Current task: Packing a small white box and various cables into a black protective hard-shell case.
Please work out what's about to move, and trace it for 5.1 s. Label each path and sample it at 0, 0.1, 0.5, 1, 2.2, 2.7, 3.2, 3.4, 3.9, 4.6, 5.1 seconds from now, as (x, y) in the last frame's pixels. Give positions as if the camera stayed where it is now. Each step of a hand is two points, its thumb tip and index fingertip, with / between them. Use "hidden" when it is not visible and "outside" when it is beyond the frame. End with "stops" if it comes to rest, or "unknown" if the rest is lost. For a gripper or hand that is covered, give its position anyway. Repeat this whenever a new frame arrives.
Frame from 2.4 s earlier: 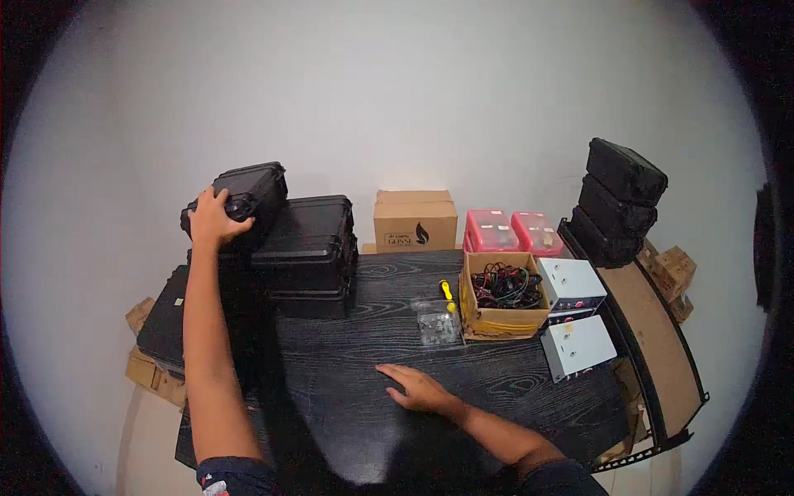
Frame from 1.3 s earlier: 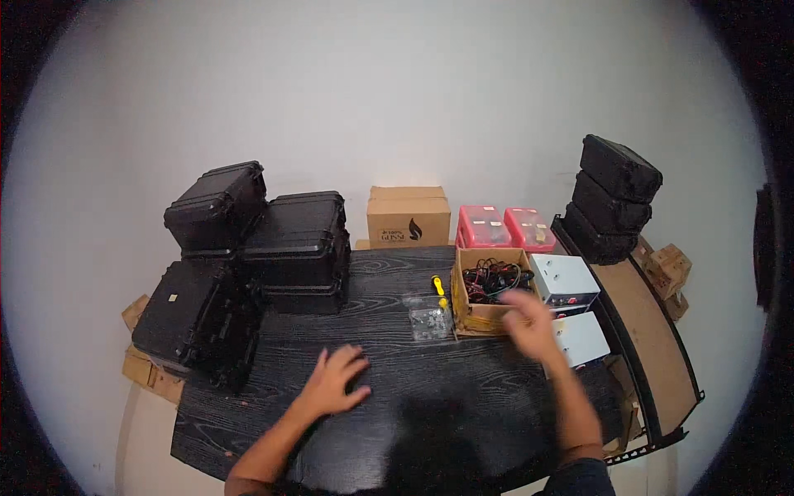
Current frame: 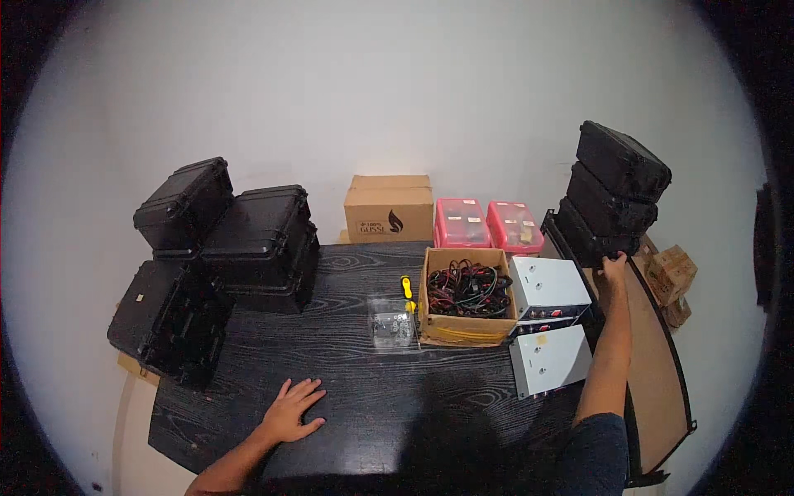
black hard-shell case: (623, 160) (629, 157) (628, 159) (635, 168) (699, 230) (688, 234) (685, 233) (694, 227) (691, 233) (704, 251) (703, 267)
black hard-shell case: (610, 205) (617, 202) (615, 204) (619, 215) (673, 296) (662, 302) stops
black hard-shell case: (598, 239) (605, 238) (603, 240) (605, 253) (643, 328) (631, 330) stops
right hand: (603, 254)/(615, 251) (610, 255)/(624, 251) (603, 262)/(616, 255) (618, 274)/(626, 273) (667, 356)/(688, 342) (710, 305)/(701, 302) (707, 275)/(696, 270) (720, 275)/(711, 277) (727, 273)/(720, 274) (724, 304)/(719, 303) (710, 328)/(703, 337)

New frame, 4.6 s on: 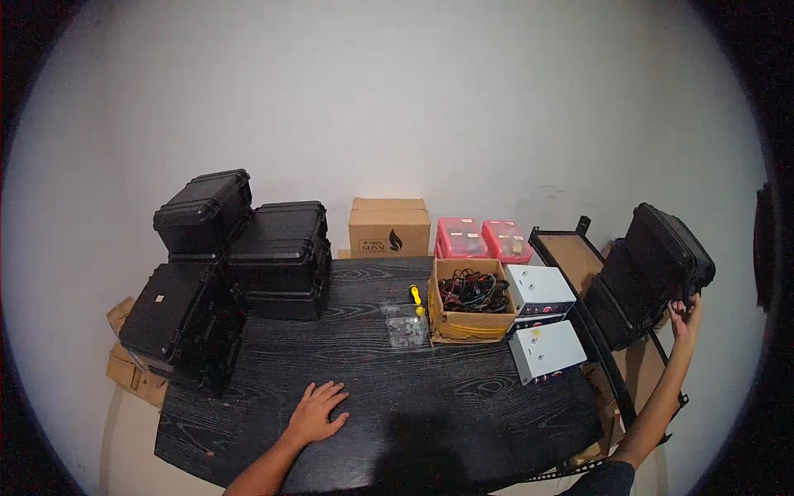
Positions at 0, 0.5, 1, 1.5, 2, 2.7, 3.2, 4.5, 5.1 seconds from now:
black hard-shell case: (670, 252) (670, 264) (592, 283) (392, 376) (363, 375) (335, 377) (335, 377) (332, 349) (332, 349)
left hand: (347, 415)/(346, 393) (345, 415)/(343, 394) (352, 412)/(354, 391) (299, 414)/(334, 388) (284, 375)/(305, 372) (270, 353)/(282, 345) (296, 411)/(286, 367) (258, 236)/(264, 244) (270, 287)/(261, 260)
right hand: (693, 292)/(688, 293) (682, 312)/(676, 320) (595, 349)/(592, 332) (433, 430)/(448, 390) (421, 422)/(440, 374) (390, 428)/(401, 403) (375, 429)/(354, 398) (390, 427)/(393, 389) (400, 417)/(394, 392)

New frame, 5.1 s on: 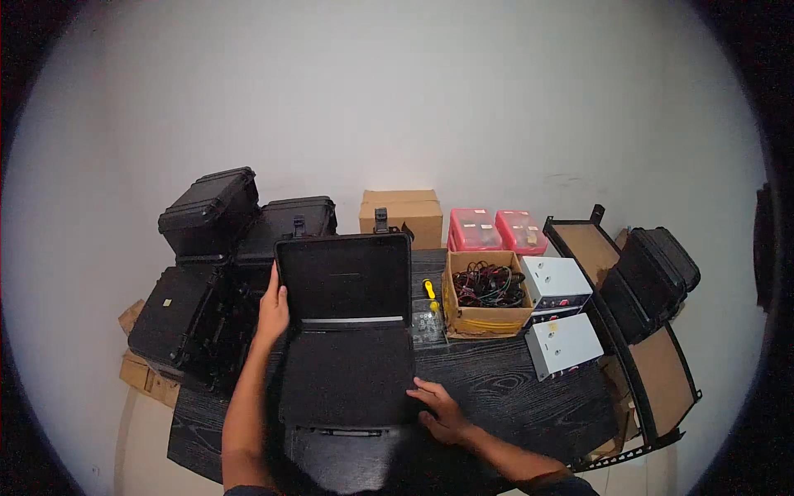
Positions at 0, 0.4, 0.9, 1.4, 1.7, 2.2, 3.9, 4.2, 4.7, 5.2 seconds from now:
black egg-crate foam sheet: (346, 377) (346, 385) (349, 374) (343, 291) stops
white box with yellow sticker: (564, 345) (564, 345) (564, 345) (564, 345) (564, 345) (558, 347) (554, 370) (550, 372) (509, 382) (364, 376)
left hand: (282, 286)/(272, 259) (279, 326)/(274, 287) (287, 352)/(295, 342) (293, 324)/(288, 324) (301, 327)/(293, 317) (313, 349)/(309, 333) (314, 380)/(314, 363) (311, 379)/(313, 363) (308, 390)/(312, 371) (309, 391)/(313, 371)
right hand: (416, 416)/(410, 391) (418, 399)/(411, 392) (420, 373)/(409, 364) (402, 312)/(410, 280) (412, 321)/(409, 296) (564, 316)/(569, 314) (568, 400)/(554, 343) (561, 404)/(553, 349) (523, 423)/(521, 358) (399, 417)/(383, 345)

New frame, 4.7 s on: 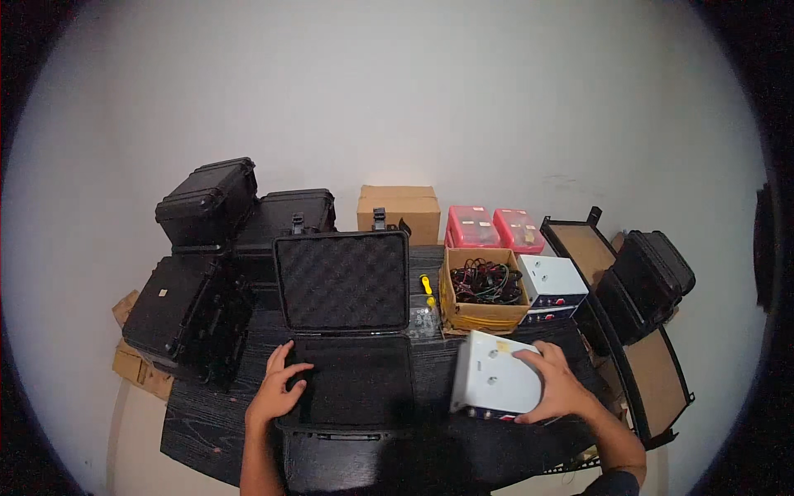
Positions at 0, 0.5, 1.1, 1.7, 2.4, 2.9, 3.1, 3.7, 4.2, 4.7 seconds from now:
black hard-shell case: (344, 342) (344, 342) (344, 342) (344, 342) (341, 341) (305, 341) stops
white box with yellow sticker: (506, 378) (363, 370) (343, 384) (349, 389) (304, 391) stops
red and black test lead cable: hidden hidden hidden hidden hidden hidden hidden (470, 266) (426, 372) (453, 358)
left hand: (303, 384)/(308, 364) (304, 385)/(308, 364) (303, 384)/(304, 359) (301, 385)/(305, 360) (281, 372)/(278, 351) (242, 370)/(242, 350) (244, 373)/(241, 358) (437, 445)/(445, 431) (421, 404)/(413, 375) (428, 434)/(437, 424)
right hand: (519, 420)/(518, 355) (397, 412)/(381, 338) (366, 416)/(348, 359) (363, 421)/(350, 370) (382, 402)/(398, 350) (345, 407)/(354, 356) (376, 362)/(376, 330) (467, 268)/(469, 263) (429, 395)/(422, 387) (465, 324)/(464, 319)

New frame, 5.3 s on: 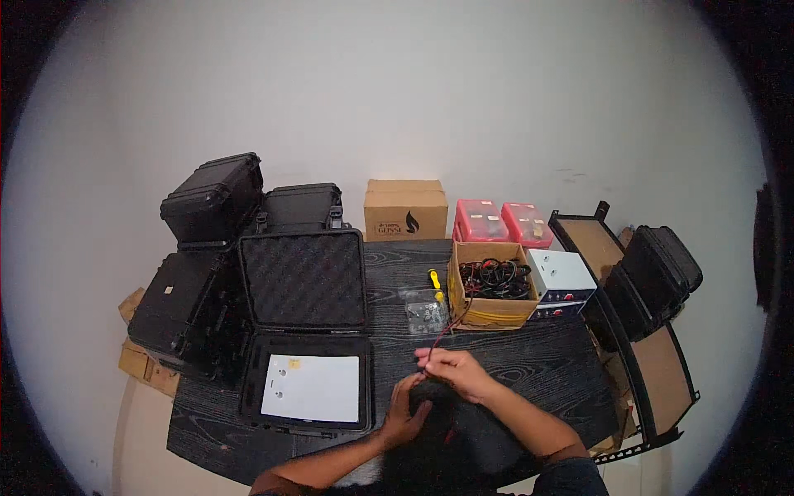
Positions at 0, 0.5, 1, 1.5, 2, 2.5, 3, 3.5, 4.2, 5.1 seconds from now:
red and black test lead cable: (437, 347) (456, 353) (478, 349) (477, 335) (442, 375) (440, 383) (451, 386) (492, 368) (488, 370) (479, 374)
left hand: (429, 401)/(423, 380) (438, 416)/(437, 408) (435, 435)/(436, 430) (431, 422)/(428, 414) (431, 418)/(433, 399) (428, 414)/(434, 412) (428, 416)/(423, 420) (422, 416)/(416, 424) (408, 405)/(413, 407) (433, 414)/(433, 409)
right hand: (429, 366)/(422, 367) (452, 335)/(441, 334) (496, 270)/(487, 268) (529, 257)/(526, 274) (477, 383)/(479, 385) (468, 381)/(457, 367) (475, 375)/(466, 371) (557, 320)/(553, 317) (582, 336)/(580, 331) (498, 368)/(493, 362)

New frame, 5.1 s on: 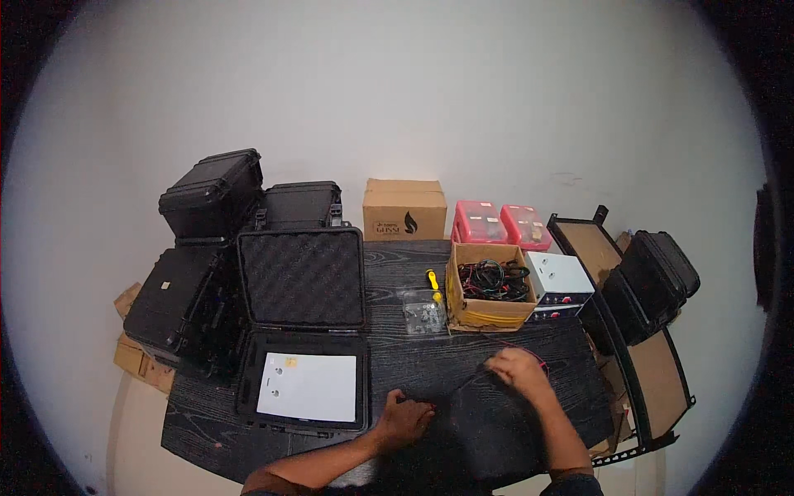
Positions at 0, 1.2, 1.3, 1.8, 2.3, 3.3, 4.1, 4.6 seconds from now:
left hand: (430, 415)/(431, 410) (421, 397)/(426, 396) (422, 400)/(428, 398) (419, 404)/(422, 388) (420, 412)/(419, 403) stops
right hand: (496, 370)/(491, 364) (458, 397)/(454, 379) (436, 410)/(431, 391) (440, 407)/(436, 399) (437, 409)/(436, 400) (441, 403)/(436, 396) (434, 414)/(427, 401) (440, 403)/(434, 395)

